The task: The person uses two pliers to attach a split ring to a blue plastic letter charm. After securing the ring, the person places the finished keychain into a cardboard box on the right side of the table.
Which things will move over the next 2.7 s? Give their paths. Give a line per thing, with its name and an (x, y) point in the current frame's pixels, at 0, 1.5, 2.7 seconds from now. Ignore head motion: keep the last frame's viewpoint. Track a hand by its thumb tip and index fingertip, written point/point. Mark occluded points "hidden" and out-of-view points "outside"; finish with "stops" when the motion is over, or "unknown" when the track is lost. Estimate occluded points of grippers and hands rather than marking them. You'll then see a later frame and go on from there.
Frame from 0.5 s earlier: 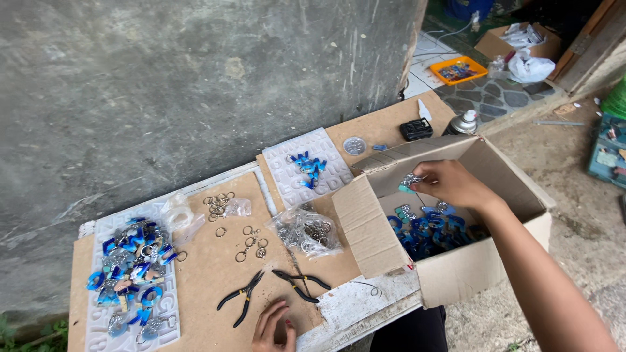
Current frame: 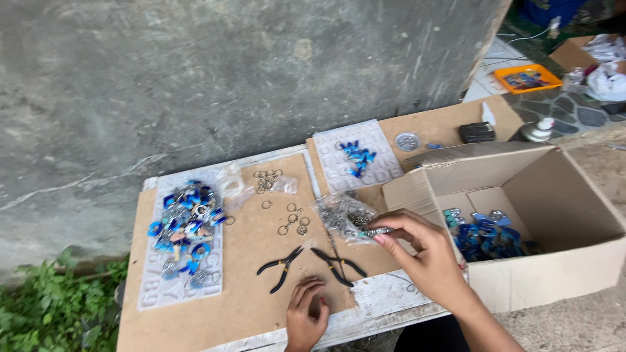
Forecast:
teal and silver letter charm: (375, 233) (314, 270) (317, 275)
left hand: (320, 298)/(324, 287) (308, 270)/(306, 268) (285, 274)/(281, 258)
right hand: (377, 238)/(370, 228) (319, 271)/(311, 268) (338, 283)/(345, 276)

